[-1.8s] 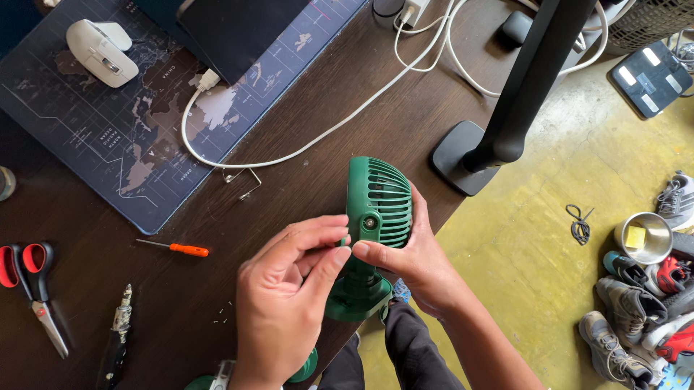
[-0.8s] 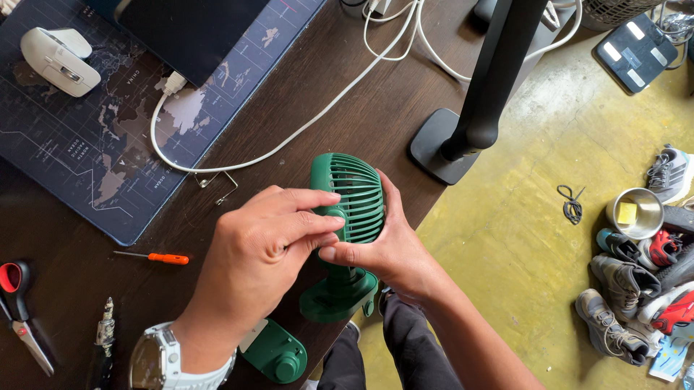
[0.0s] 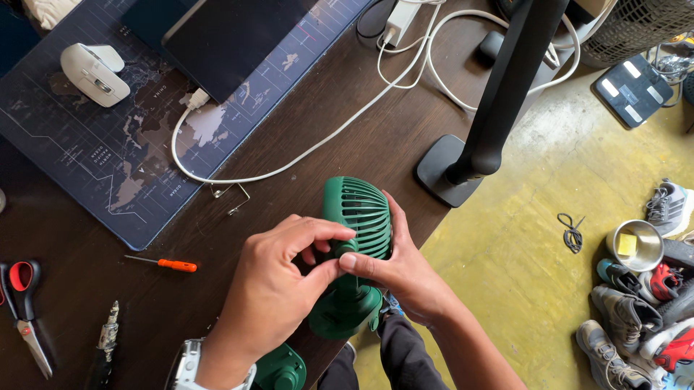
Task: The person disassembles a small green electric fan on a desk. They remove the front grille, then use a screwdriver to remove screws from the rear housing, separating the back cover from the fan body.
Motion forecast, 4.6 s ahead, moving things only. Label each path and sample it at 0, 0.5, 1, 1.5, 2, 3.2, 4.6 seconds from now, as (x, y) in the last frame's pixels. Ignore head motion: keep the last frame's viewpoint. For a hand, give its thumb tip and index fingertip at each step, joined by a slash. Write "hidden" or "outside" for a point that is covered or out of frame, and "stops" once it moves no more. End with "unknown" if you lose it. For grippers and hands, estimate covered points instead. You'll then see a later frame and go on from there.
small green desk fan: (356, 238) (357, 235) (352, 234) (355, 228) (357, 226) (376, 230) (378, 220)
small round green pivot cap: (346, 246) (351, 242) (349, 242) (351, 236) hidden (453, 244) (410, 251)
left hand: (341, 265)/(346, 233) (337, 248)/(313, 195) (341, 242)/(331, 198) (342, 236)/(335, 194) (341, 234)/(331, 194) (417, 276)/(400, 213) (402, 266)/(363, 227)
right hand: (349, 259)/(377, 192) (353, 253)/(380, 192) (358, 250)/(377, 191) (360, 234)/(376, 189) (355, 229)/(368, 183) (469, 239)/(411, 212) (420, 240)/(411, 190)

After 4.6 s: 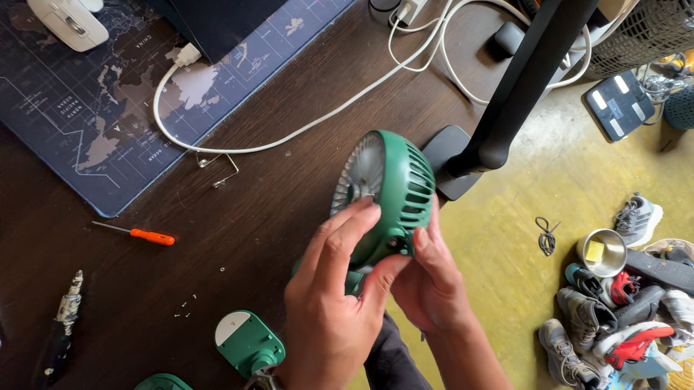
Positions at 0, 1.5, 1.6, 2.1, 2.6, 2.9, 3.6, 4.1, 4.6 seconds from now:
small round green pivot cap: (407, 243) hidden hidden (415, 222) (430, 224) (426, 219) stops
small silver screw: (393, 242) (386, 224) (363, 220) (330, 221) (275, 209) (241, 202) stops
left hand: (404, 257)/(370, 211) (376, 227)/(368, 219) (355, 222)/(351, 209) (329, 220)/(328, 224) (246, 208)/(247, 203) (347, 229)/(339, 211) (425, 240)/(417, 216) (430, 239)/(417, 216) (433, 236)/(420, 213)
right hand: (422, 232)/(411, 180) (414, 219)/(421, 178) (430, 220)/(417, 175) (432, 211)/(406, 175) (442, 215)/(423, 167) (446, 215)/(417, 165) (445, 209)/(411, 168) (453, 204)/(411, 167) (449, 210)/(411, 170)

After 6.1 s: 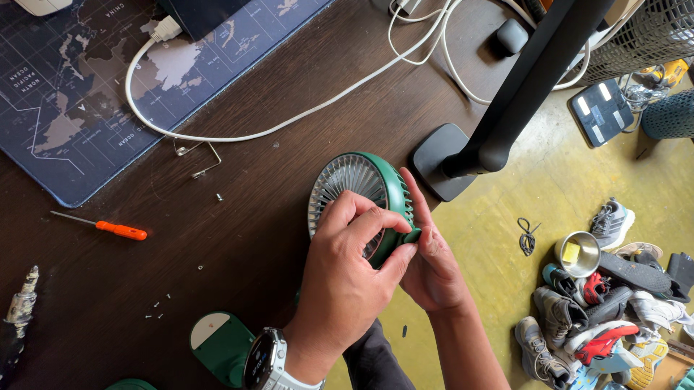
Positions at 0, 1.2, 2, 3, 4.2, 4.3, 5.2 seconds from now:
small green desk fan: (360, 220) (361, 219) (362, 212) (345, 203) (316, 243) (310, 249) (352, 229)
small round green pivot cap: (411, 235) (411, 235) (389, 225) (376, 215) (249, 244) (237, 248) (416, 237)
left hand: (414, 246)/(400, 229) (418, 249)/(391, 209) (384, 235)/(348, 163) (369, 214)/(325, 143) (212, 213)/(280, 159) (198, 223)/(276, 164) (246, 198)/(245, 184)
right hand: (431, 232)/(401, 175) (425, 222)/(402, 174) (404, 223)/(398, 173) (381, 209)/(383, 156) (276, 295)/(370, 199) (263, 300)/(359, 201) (389, 242)/(384, 196)

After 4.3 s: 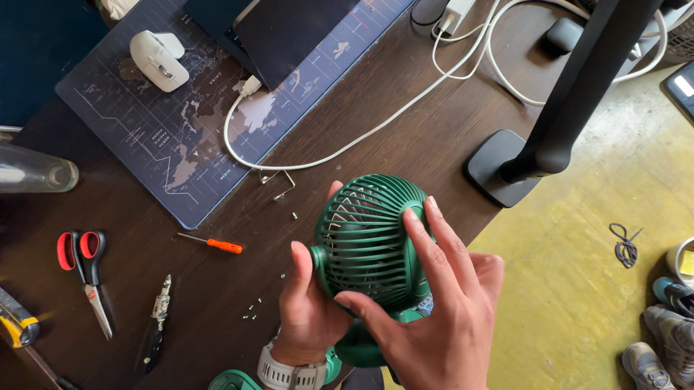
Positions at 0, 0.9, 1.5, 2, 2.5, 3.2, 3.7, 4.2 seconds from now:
small green desk fan: (373, 256) (414, 237) (413, 240) (396, 218) (396, 221) (371, 218) (366, 209) (378, 208)
small orange screwdriver: (213, 243) (213, 243) (198, 247) (182, 256) stops
small round green pivot cap: (316, 258) (478, 240) (477, 223) (457, 212) (457, 237) hidden hidden hidden
left hand: (287, 240)/(340, 187) (319, 217)/(318, 206) (234, 257)/(236, 258) (363, 275)/(338, 243) (365, 282)/(331, 235) (376, 261)/(301, 218) (353, 262)/(292, 211) (355, 247)/(309, 204)
right hand: (340, 299)/(410, 211) (449, 246)/(442, 203) (473, 232)/(429, 210) (451, 211)/(414, 200) (450, 204)/(424, 197) (417, 213)/(392, 210) (415, 202)/(387, 205) (406, 223)/(400, 218)

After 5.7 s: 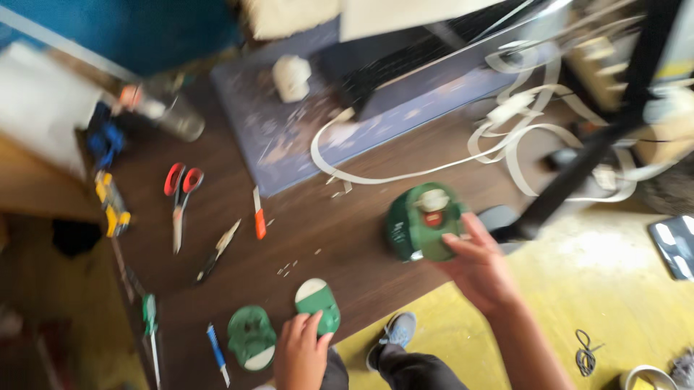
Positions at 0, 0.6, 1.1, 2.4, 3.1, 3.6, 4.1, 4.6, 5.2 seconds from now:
small green desk fan: (425, 222) (449, 228) (437, 225) (439, 230) (460, 230) (464, 231) (460, 232) (458, 237) (454, 234)
green oval cover plate with white tip and knob: (317, 307) (440, 221) (423, 190) (399, 233) (469, 233) (471, 235) (464, 234) (460, 241) (465, 240)
left hand: (330, 336)/(320, 310) (446, 271)/(433, 236) (425, 221)/(408, 195) (398, 194)/(389, 210) (484, 196)/(451, 196) (481, 194)/(450, 197) (476, 200)/(447, 199) (439, 231)/(429, 212) (457, 248)/(444, 217)
right hand: (447, 237)/(441, 209) (476, 239)/(458, 214) (456, 241)/(453, 205) (452, 243)/(454, 200) (472, 254)/(458, 207) (473, 247)/(458, 206) (466, 247)/(456, 207) (472, 257)/(469, 211) (476, 250)/(476, 218)

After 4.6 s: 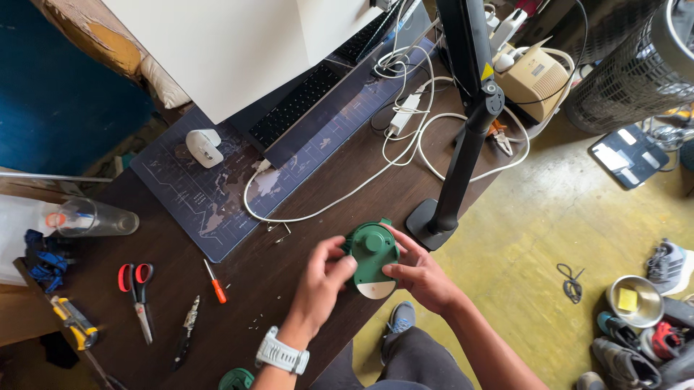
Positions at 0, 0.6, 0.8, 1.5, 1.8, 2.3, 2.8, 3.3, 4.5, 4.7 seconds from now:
small green desk fan: (372, 255) (371, 251) (373, 250) (373, 254) (375, 253) (350, 243) (342, 239) (341, 240) (334, 236) (333, 238)
green oval cover plate with white tip and knob: (373, 259) (379, 255) (383, 252) (380, 258) (381, 257) (352, 242) (345, 241) (343, 242) (350, 232) (349, 235)
left hand: (350, 257)/(344, 239) (371, 267)/(357, 240) (376, 264)/(356, 226) (372, 270)/(356, 239) (371, 265)/(359, 245) (330, 221)/(336, 226) (321, 223)/(325, 227) (319, 224)/(322, 230) (246, 314)/(247, 316) (251, 314)/(249, 318)
right hand: (386, 269)/(379, 225) (392, 260)/(390, 226) (394, 258)/(395, 222) (392, 265)/(395, 228) (387, 264)/(392, 235) (361, 247)/(361, 224) (355, 239)/(356, 236) (351, 241)/(356, 235) (357, 230)/(355, 226) (356, 232)/(353, 228)

